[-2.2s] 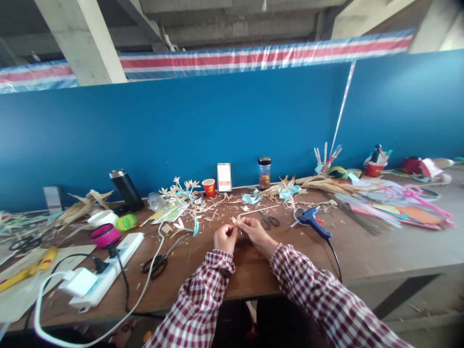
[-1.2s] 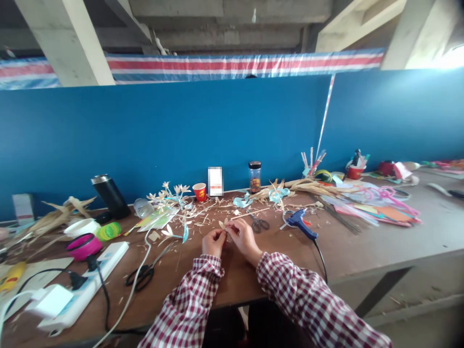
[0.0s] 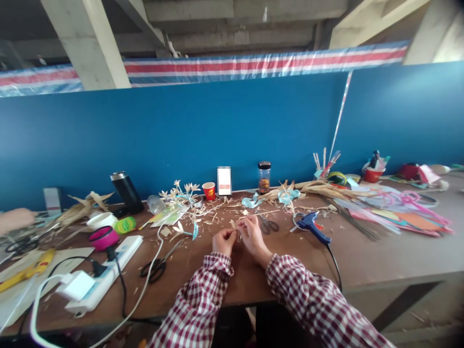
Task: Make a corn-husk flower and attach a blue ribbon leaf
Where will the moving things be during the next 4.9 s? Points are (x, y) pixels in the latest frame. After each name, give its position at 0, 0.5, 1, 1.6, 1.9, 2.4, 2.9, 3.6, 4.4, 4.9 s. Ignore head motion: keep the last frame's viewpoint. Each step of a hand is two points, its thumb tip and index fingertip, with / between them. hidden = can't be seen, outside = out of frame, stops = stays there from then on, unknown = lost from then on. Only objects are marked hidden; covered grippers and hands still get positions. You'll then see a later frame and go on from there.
blue hot glue gun: (310, 223) (310, 223) (310, 223) (310, 223) (310, 223) (312, 223) (324, 212) (328, 201) (258, 233) (255, 234)
right hand: (241, 227)/(238, 227) (245, 228)/(242, 229) (243, 224)/(240, 221) (238, 225)/(238, 231) (258, 234)/(255, 229) (317, 235)/(317, 227) (329, 223)/(328, 215) (334, 212)/(328, 214) (257, 242)/(253, 243) (256, 241)/(253, 246)

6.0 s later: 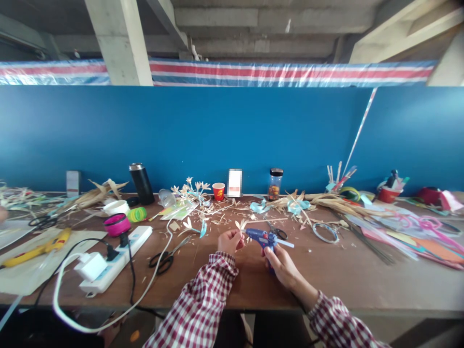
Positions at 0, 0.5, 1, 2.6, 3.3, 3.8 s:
blue hot glue gun: (265, 240) (265, 240) (268, 240) (333, 235) stops
right hand: (266, 248)/(264, 256) (266, 248)/(264, 255) (268, 250)/(264, 253) (252, 236)/(248, 237) (245, 233)/(242, 234) (243, 234)/(245, 232)

